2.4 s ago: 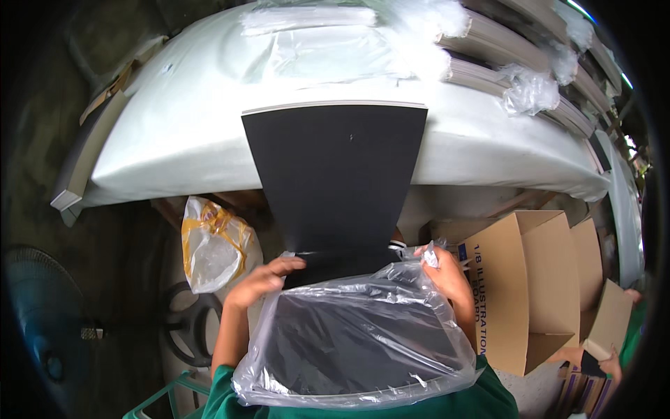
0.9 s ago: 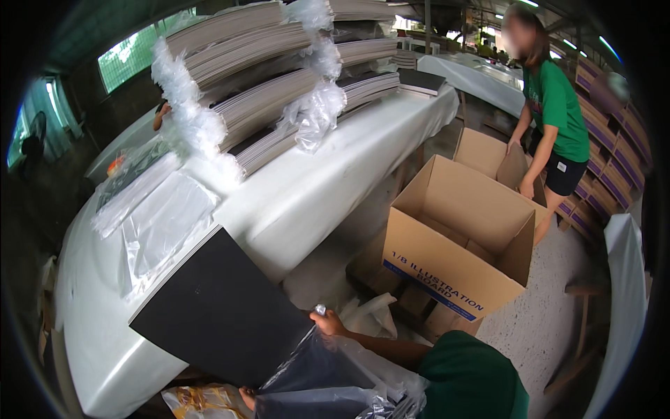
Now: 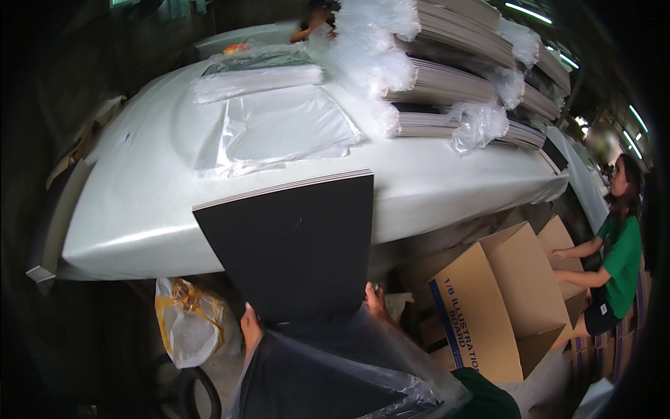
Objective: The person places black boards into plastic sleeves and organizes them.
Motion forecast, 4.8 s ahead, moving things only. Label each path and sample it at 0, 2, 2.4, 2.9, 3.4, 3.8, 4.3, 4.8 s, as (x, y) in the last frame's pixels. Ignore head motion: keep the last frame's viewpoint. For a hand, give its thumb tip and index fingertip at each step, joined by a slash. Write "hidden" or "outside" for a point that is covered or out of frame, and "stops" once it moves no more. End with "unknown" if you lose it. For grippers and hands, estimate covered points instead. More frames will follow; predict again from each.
stack of black and white boards: (293, 251) (309, 260) (308, 257) (308, 256) (310, 256) (241, 259) stops
clear plastic sleeve: (340, 372) (344, 378) (344, 376) (344, 374) (342, 375) (334, 385) stops
crumpled bunch of plastic sleeves: (377, 288) (375, 295) (376, 295) (376, 294) (378, 293) (396, 272) (315, 263) (320, 253)
left hand: (247, 305)/(262, 308) (271, 313)/(278, 317) (272, 313)/(280, 317) (271, 313)/(279, 314) (263, 312)/(274, 311) (251, 308)/(248, 293) (289, 267)/(291, 280) (275, 272)/(285, 273)
right hand: (368, 284)/(364, 295) (364, 291)/(371, 304) (364, 291)/(371, 303) (364, 291)/(370, 303) (369, 291)/(371, 298) (398, 256)/(365, 243) (314, 256)/(296, 250) (318, 267)/(307, 257)

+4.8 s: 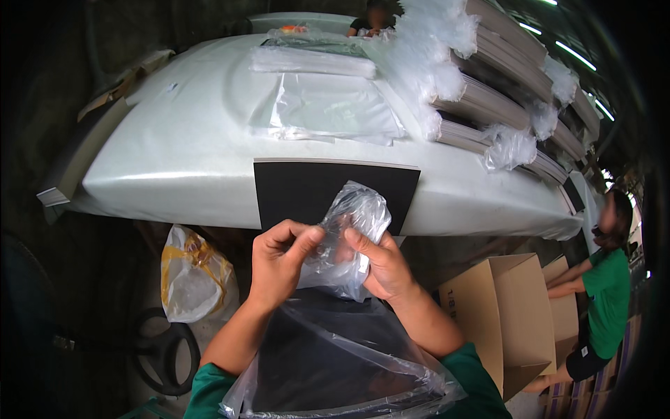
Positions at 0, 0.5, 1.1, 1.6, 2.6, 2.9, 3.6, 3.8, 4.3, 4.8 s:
stack of black and white boards: (309, 199) (309, 199) (309, 199) (309, 199) (309, 199) (309, 199) (325, 232) stops
clear plastic sleeve: (330, 251) (322, 260) (371, 301) (351, 278) (345, 266) (336, 250) (322, 359) (326, 358) (331, 356) (321, 352)
crumpled bunch of plastic sleeves: (358, 220) (377, 249) (443, 241) (452, 247) (479, 281) (428, 283) (380, 288) stops
left hand: (313, 228)/(320, 233) (291, 220)/(302, 244) (313, 318)/(318, 315) (268, 297)/(287, 286) (248, 265)/(256, 256) (255, 248)/(265, 244) (268, 294)/(265, 287) (267, 295)/(265, 289) (266, 292)/(264, 290) (265, 290)/(264, 289)
right hand: (355, 231)/(344, 222) (358, 278)/(354, 269) (437, 247)/(429, 258) (449, 266)/(427, 244) (453, 259)/(453, 241) (425, 259)/(421, 252) (371, 290)/(372, 294) stops

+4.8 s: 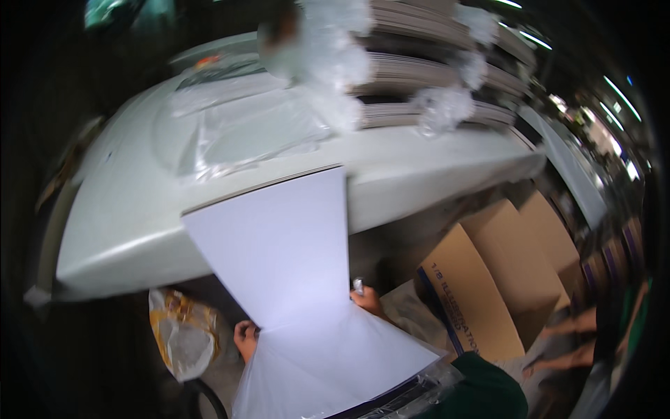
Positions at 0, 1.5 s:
stack of black and white boards: (281, 251) (264, 246)
clear plastic sleeve: (325, 367) (317, 344)
crumpled bunch of plastic sleeves: (358, 287) (401, 261)
right hand: (351, 292)/(354, 295) (384, 260)/(384, 230)

